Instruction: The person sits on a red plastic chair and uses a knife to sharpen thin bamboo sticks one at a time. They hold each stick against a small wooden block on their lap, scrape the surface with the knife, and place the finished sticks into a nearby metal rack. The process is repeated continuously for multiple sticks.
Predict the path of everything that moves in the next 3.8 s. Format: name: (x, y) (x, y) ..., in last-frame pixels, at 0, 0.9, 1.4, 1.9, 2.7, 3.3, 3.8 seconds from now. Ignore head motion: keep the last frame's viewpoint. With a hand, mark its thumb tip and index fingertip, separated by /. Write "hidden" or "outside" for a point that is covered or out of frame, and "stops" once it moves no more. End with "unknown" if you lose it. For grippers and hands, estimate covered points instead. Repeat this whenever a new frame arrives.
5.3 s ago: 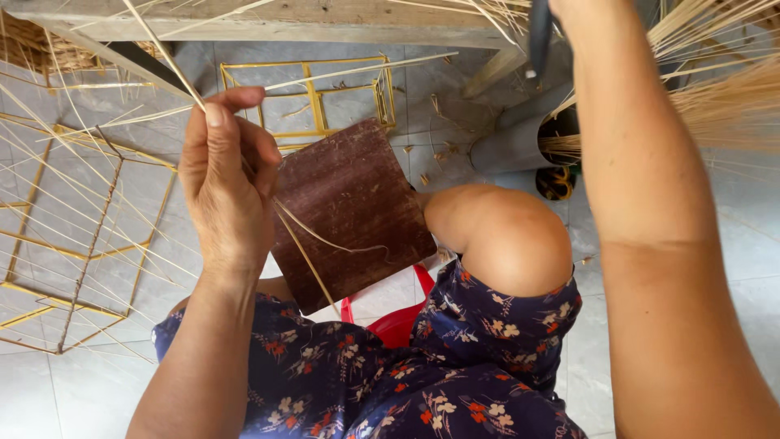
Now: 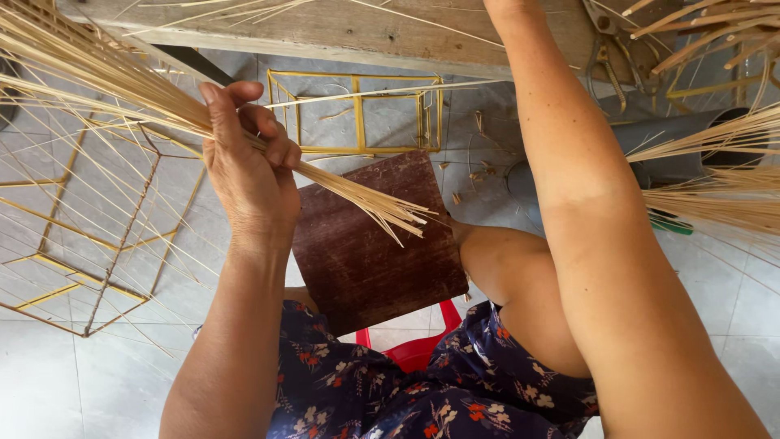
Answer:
bundle of thin bamboo sticks: (195, 117) (196, 144) (195, 141) (196, 136) (169, 138) (272, 155) (348, 193)
a few thin bamboo strips: (427, 22) (427, 22) (427, 22) (427, 22) (463, 67) (437, 167) hidden
left hand: (201, 90)/(256, 97) (174, 106)/(229, 120) (165, 100)/(212, 94) (177, 101)/(221, 86) (140, 102)/(189, 85) (265, 104)/(301, 98) (356, 186)/(386, 161)

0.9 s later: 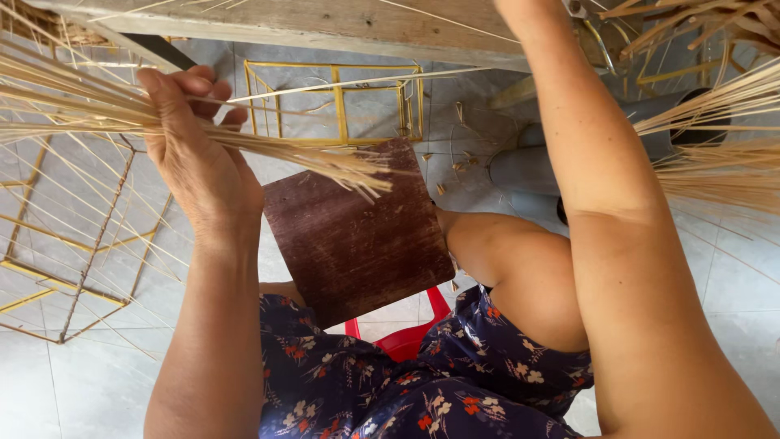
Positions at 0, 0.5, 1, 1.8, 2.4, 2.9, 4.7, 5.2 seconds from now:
bundle of thin bamboo sticks: (171, 124) (169, 121) (170, 116) (141, 119) (252, 137) (332, 174) (294, 178) hidden
a few thin bamboo strips: (448, 21) (448, 21) (448, 21) (446, 41) (430, 116) hidden hidden hidden
left hand: (145, 82)/(205, 99) (135, 76)/(185, 72) (148, 76)/(195, 63) (107, 78)/(161, 63) (242, 81)/(279, 78) (340, 163)/(370, 138) (301, 152)/(330, 162) unknown

